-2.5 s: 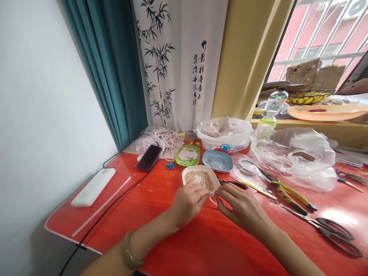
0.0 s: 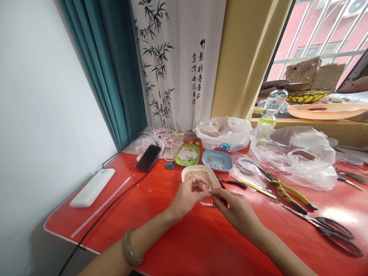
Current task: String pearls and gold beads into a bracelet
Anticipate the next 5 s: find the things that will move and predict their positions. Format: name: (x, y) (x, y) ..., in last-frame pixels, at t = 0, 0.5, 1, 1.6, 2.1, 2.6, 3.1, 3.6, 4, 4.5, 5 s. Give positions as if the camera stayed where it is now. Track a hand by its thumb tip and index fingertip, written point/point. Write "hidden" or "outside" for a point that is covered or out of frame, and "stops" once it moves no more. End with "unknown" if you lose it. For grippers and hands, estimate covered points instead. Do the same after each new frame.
pearl and gold bead strand: (206, 204) (206, 205) (206, 206) (205, 204) (204, 203) (204, 205) (204, 205) (202, 212) (203, 215) stops
left hand: (213, 194)/(209, 185) (212, 194)/(209, 187) (214, 194)/(214, 197) (211, 191)/(211, 194) (210, 191)/(210, 194) (209, 189)/(208, 188) (209, 190)/(207, 189) (211, 193)/(211, 190) (210, 197)/(212, 193) (208, 191)/(207, 190) (203, 189)/(204, 188)
right hand: (215, 196)/(209, 198) (215, 196)/(209, 198) (215, 197)/(210, 198) (211, 197)/(208, 201) (212, 199)/(209, 203) (212, 200)/(206, 202) (218, 194)/(211, 188) (219, 188)/(216, 191) (221, 187)/(217, 190) (240, 175)/(237, 176) (222, 191)/(226, 183)

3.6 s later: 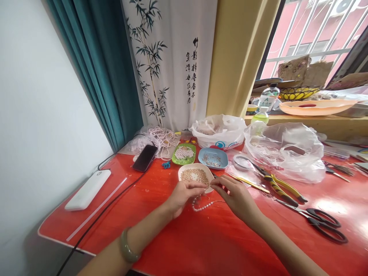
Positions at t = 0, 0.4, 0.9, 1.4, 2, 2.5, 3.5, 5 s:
pearl and gold bead strand: (198, 209) (199, 212) (201, 211) (201, 211) (202, 208) (201, 209) (204, 220) (202, 209)
small black-handled pliers: (218, 178) (218, 178) (218, 178) (222, 180) (232, 175) (229, 185) (228, 185) (226, 192)
left hand: (206, 190)/(207, 187) (206, 193)/(208, 190) (203, 188)/(203, 187) (199, 187)/(200, 185) (200, 183)/(202, 181) (200, 183)/(204, 180) (210, 200)/(209, 201) (201, 184)/(199, 182)
right hand: (214, 185)/(211, 188) (216, 183)/(213, 187) (234, 171)/(231, 173) (218, 188)/(221, 179) (230, 186)/(223, 179) (229, 199)/(219, 191) (230, 204)/(224, 197) (232, 207)/(218, 203)

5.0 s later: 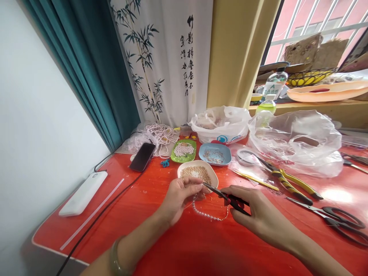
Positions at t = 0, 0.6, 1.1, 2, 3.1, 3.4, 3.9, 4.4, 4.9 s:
right hand: (238, 211)/(222, 207) (235, 210)/(230, 212) (236, 211)/(225, 211) (231, 215)/(219, 212) (235, 212)/(225, 212) (237, 211)/(226, 210) (234, 212)/(227, 213) (233, 209)/(223, 213) (231, 206)/(226, 212)

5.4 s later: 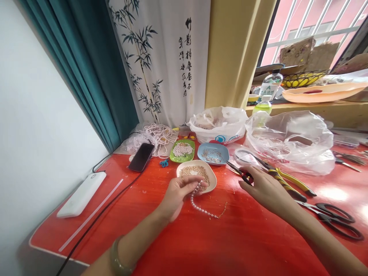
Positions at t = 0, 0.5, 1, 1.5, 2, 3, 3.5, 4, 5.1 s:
pearl and gold bead strand: (200, 209) (211, 209) (210, 212) (210, 208) (206, 206) hidden hidden (199, 207) (198, 210)
small black-handled pliers: (243, 175) (241, 184) (236, 187) stops
yellow-handled long-nose pliers: (281, 176) (281, 176) (281, 175) (284, 168) (253, 196) (220, 196) (223, 199) (220, 197) (224, 200)
left hand: (199, 183)/(202, 179) (206, 191)/(204, 179) (206, 190)/(202, 181) (206, 190)/(204, 180) (201, 186)/(198, 178) (210, 201)/(209, 188) (212, 203)/(210, 191) (210, 202)/(211, 190) (213, 203)/(212, 194)
right hand: (243, 179)/(240, 172) (240, 189)/(239, 186) (275, 181)/(284, 180) (288, 174)/(283, 181) (260, 210)/(246, 197) (234, 202)/(222, 196) (235, 203)/(226, 201) (226, 204)/(226, 197) (231, 203)/(224, 194)

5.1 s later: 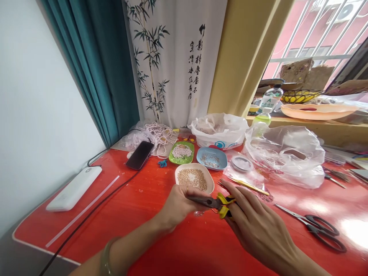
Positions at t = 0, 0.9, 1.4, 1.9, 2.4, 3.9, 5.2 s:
pearl and gold bead strand: (198, 213) (200, 216) (202, 207) (202, 210) (199, 210) (193, 206) (193, 204)
yellow-handled long-nose pliers: (224, 205) (226, 209) (224, 207) (257, 200) (281, 192) stops
slim yellow tweezers: (250, 186) (250, 186) (250, 186) (250, 186) (250, 186) (241, 182) (252, 159)
left hand: (213, 208)/(212, 198) (215, 213)/(214, 202) (209, 198)/(208, 192) (205, 195)/(204, 189) (202, 189)/(201, 183) (197, 188)/(197, 179) (199, 189)/(199, 180)
right hand: (229, 209)/(222, 199) (227, 212)/(230, 213) (223, 212)/(224, 227) (251, 203)/(248, 214) (276, 193)/(285, 199) (251, 186)/(244, 185) (255, 152)/(251, 152)

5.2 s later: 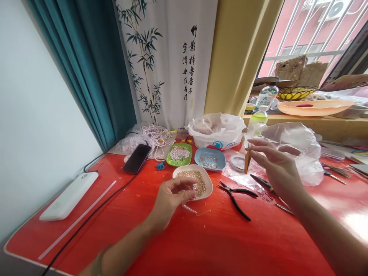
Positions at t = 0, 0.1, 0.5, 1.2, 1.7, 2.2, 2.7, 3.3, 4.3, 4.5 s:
pearl and gold bead strand: (189, 209) (189, 209) (188, 208) (193, 211) (195, 218) (195, 225) (198, 218) (203, 210) (207, 205) (207, 204)
slim yellow tweezers: (248, 159) (248, 156) (253, 163) (221, 183) (207, 195) (211, 201) (217, 196) (222, 201) (233, 227) (232, 227)
left hand: (195, 192)/(195, 183) (196, 192)/(196, 183) (196, 192)/(196, 184) (197, 192)/(198, 186) (209, 209)/(205, 200) (211, 219)/(209, 208) (210, 211)/(208, 201) (206, 200)/(203, 189) (207, 205)/(206, 198) (207, 206)/(208, 199)
right hand: (251, 152)/(247, 151) (251, 143)/(247, 144) (233, 147)/(239, 151) (221, 164)/(217, 167) (213, 171)/(208, 180) (248, 155)/(251, 153) (212, 182)/(207, 187) (220, 203)/(212, 202) (214, 206)/(216, 225) (216, 206)/(216, 227)

